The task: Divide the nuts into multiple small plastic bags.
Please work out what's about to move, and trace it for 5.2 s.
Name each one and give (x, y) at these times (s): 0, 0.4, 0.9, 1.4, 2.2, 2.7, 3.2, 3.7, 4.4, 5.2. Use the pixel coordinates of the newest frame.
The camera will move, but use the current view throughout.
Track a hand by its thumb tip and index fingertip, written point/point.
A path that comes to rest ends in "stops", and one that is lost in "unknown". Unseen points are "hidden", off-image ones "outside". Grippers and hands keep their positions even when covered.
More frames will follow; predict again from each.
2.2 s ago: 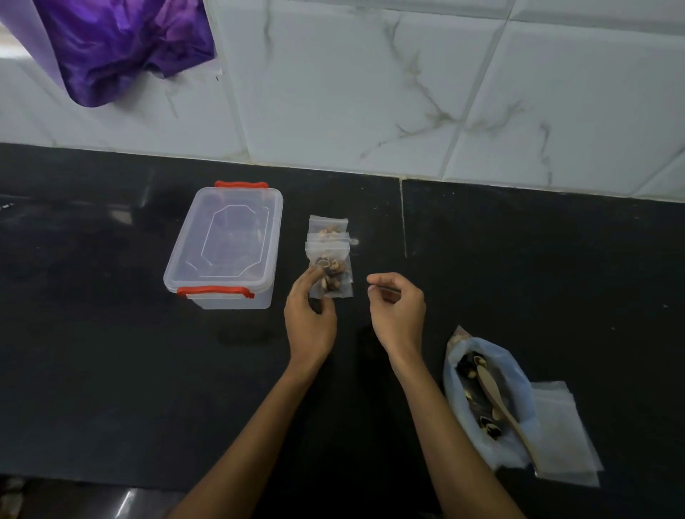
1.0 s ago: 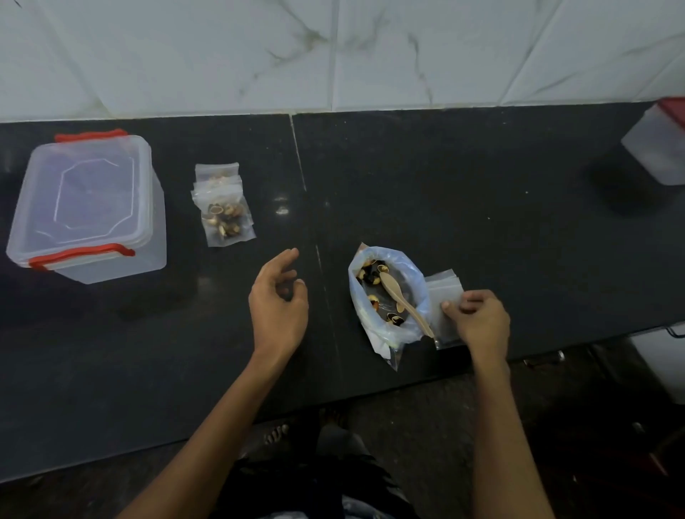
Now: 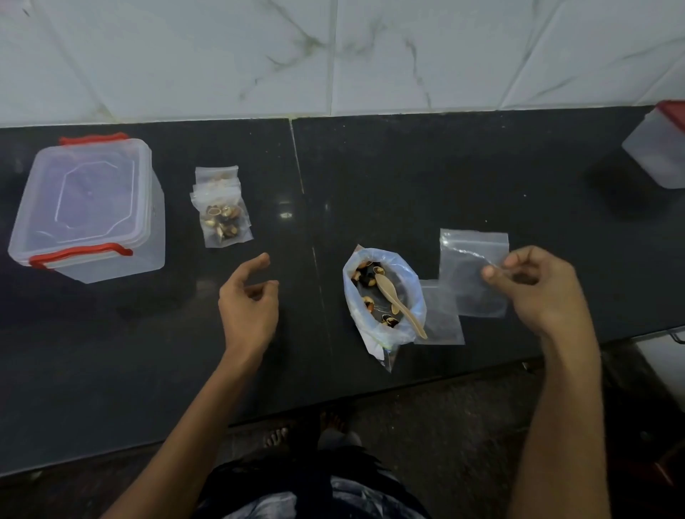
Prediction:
small clear zip bag: (473, 273) (305, 278) (267, 297) (265, 264) (269, 255) (257, 266) (248, 302) (251, 273) (285, 263) (285, 266)
left hand: (272, 277)/(265, 250) (275, 255)/(283, 253) (260, 277)/(249, 242) (232, 236)/(223, 225) (260, 243)/(273, 253) (245, 258)/(258, 263) (245, 283)/(244, 282) (238, 256)/(249, 268) (258, 255)/(267, 250) (254, 254)/(261, 251)
right hand: (483, 264)/(500, 264) (311, 265)/(326, 264) (280, 265)/(275, 263) (283, 245)/(280, 246) (261, 264)/(269, 261) (254, 267)/(252, 267) (260, 284)/(265, 293) (263, 274)/(257, 275) (302, 281)/(300, 266) (310, 294)/(312, 266)

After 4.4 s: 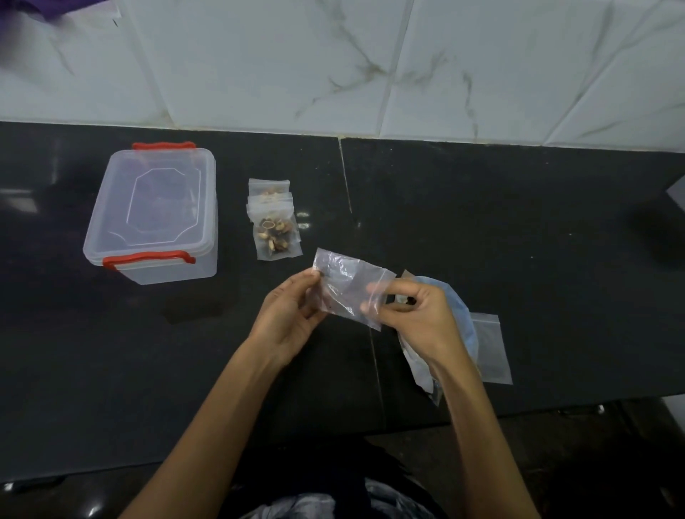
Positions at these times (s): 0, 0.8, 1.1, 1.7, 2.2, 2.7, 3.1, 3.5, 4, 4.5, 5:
small clear zip bag: (351, 288) (349, 291) (360, 277) (353, 298) (369, 302) (373, 309) (389, 307) (394, 325) (388, 326) (388, 325) (382, 304)
wooden spoon: hidden hidden hidden hidden (444, 327) (461, 314) (447, 316) (443, 343) (435, 338) (434, 331) (466, 324)
left hand: (320, 275)/(328, 271) (316, 274)/(323, 272) (338, 268)/(314, 235) (378, 316)/(364, 250) (396, 327)/(372, 257) (400, 322)/(373, 262) (409, 300)/(404, 273) (407, 322)/(404, 296) (410, 322)/(400, 300) (404, 328)/(400, 300) (412, 332)/(388, 264)
right hand: (364, 307)/(364, 291) (370, 321)/(371, 292) (374, 300)/(372, 286) (368, 291)/(369, 285) (439, 329)/(442, 339) (465, 309)/(466, 303) (452, 315)/(450, 317) (446, 332)/(442, 339) (438, 331)/(429, 344) (434, 325)/(428, 335) (470, 323)/(464, 332)

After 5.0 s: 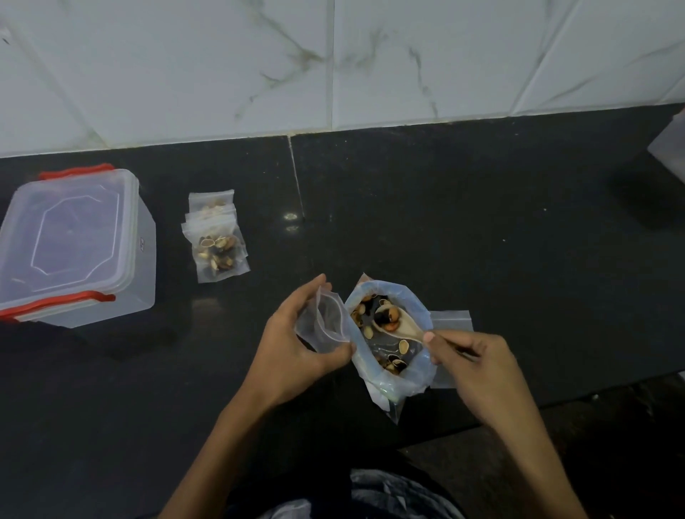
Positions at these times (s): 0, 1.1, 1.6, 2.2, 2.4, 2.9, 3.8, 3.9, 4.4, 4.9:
small clear zip bag: (323, 322) (335, 350) (339, 348) (328, 344) (324, 335) (333, 330) (332, 333) stops
wooden spoon: (417, 334) (420, 332) (380, 335) (398, 337) (410, 336) (371, 328) (399, 313) (395, 313) (387, 320) (389, 322)
left hand: (358, 351)/(330, 274) (357, 353)/(344, 303) (356, 343)/(356, 308) (353, 339)/(342, 299) (356, 351)/(327, 288) (362, 346)/(326, 277) (357, 323)/(352, 292) stops
right hand: (422, 331)/(415, 344) (424, 326)/(419, 333) (378, 332)/(376, 348) (401, 335)/(392, 340) (415, 336)/(408, 337) (369, 337)/(364, 312) (398, 321)/(400, 318) (397, 315)/(393, 321) (391, 319)/(383, 338) (390, 321)/(381, 331)

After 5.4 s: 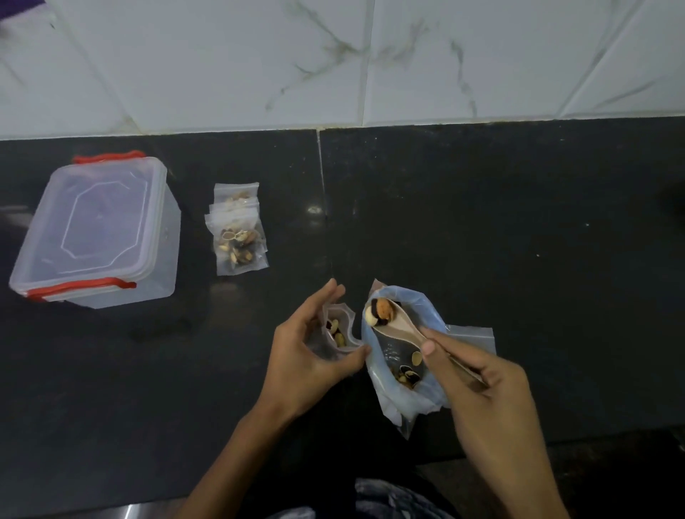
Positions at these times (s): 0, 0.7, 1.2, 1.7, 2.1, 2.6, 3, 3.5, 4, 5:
small clear zip bag: (337, 330) (335, 329) (325, 325) (291, 334) (291, 322) (271, 306) (253, 300) (254, 331) (252, 352) (245, 330)
wooden spoon: (417, 338) (376, 332) (418, 346) (421, 351) (424, 356) (428, 361) stops
left hand: (364, 353)/(336, 280) (369, 350)/(331, 278) (358, 347)/(320, 275) (335, 354)/(295, 278) (279, 345)/(252, 292) (251, 331)/(220, 275) (257, 330)/(228, 274) (244, 301)/(254, 303) (256, 320)/(266, 306) (213, 290)/(249, 308)
right hand: (421, 344)/(413, 326) (381, 336)/(368, 324) (414, 343)/(435, 332) (292, 337)/(295, 342) (296, 289)/(292, 300) (281, 283)/(277, 288) (280, 272)/(276, 277) (269, 291)/(269, 273) (275, 305)/(266, 308) (272, 285)/(261, 298)

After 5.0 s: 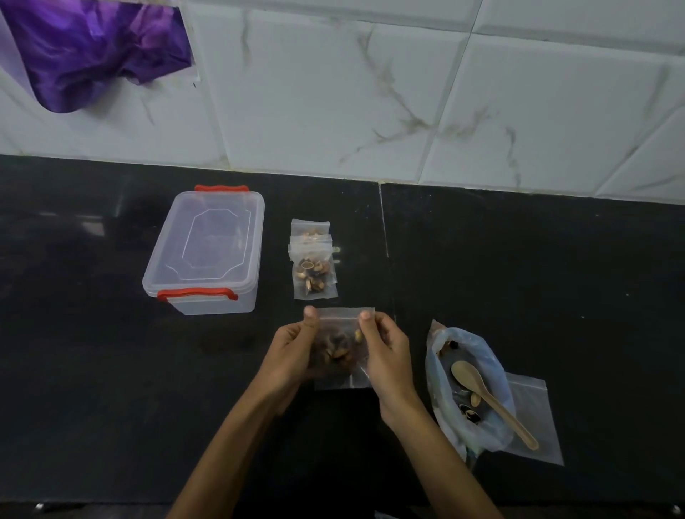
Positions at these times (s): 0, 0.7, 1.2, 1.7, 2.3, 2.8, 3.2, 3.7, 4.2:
small clear zip bag: (339, 348) (314, 303) (312, 296) stops
small clear zip bag: (531, 417) (531, 417) (531, 417) (531, 417) (521, 412) (536, 364) (374, 368) (376, 350) (386, 330)
left hand: (319, 308)/(347, 329) (297, 317)/(289, 299) (294, 309)/(294, 289) (334, 348)/(319, 309) (371, 360)/(368, 327) (372, 353)/(368, 326) (368, 362)/(378, 368) (363, 346)/(365, 327) (383, 328)/(377, 322)
right hand: (362, 311)/(349, 322) (326, 306)/(336, 285) (329, 300)/(332, 284) (397, 329)/(395, 316) (529, 415)/(538, 415) (545, 369)/(553, 371) (393, 365)/(405, 350) (383, 330)/(372, 330) (373, 326)/(379, 316)

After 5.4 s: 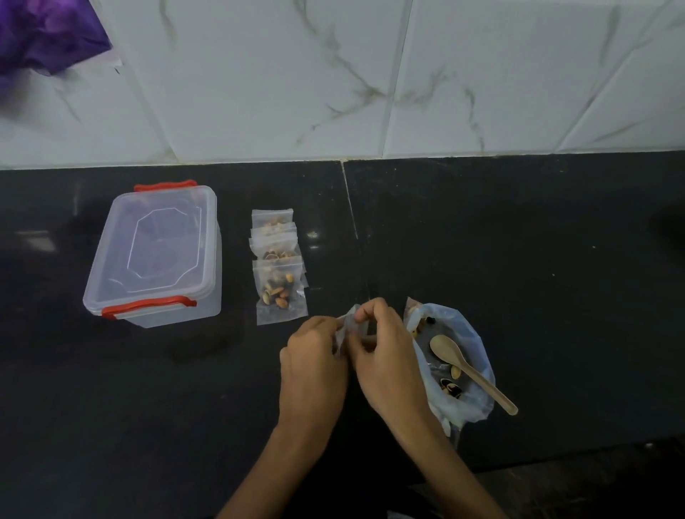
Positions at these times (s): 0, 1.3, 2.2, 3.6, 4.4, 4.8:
small clear zip bag: (351, 329) (358, 339) (366, 349) (364, 349) (362, 356) (377, 365)
wooden spoon: (471, 371) (471, 371) (471, 371) (471, 371) (471, 371) (486, 371)
left hand: (345, 332)/(351, 317) (318, 324)/(333, 330) (329, 329)/(345, 354) (323, 334)/(343, 336) (392, 376)/(364, 316) (408, 390)/(378, 332)
right hand: (343, 320)/(351, 319) (369, 356)/(372, 315) (367, 364)/(369, 347) (384, 359)/(377, 348) (497, 357)/(496, 350) (490, 377)/(493, 374)

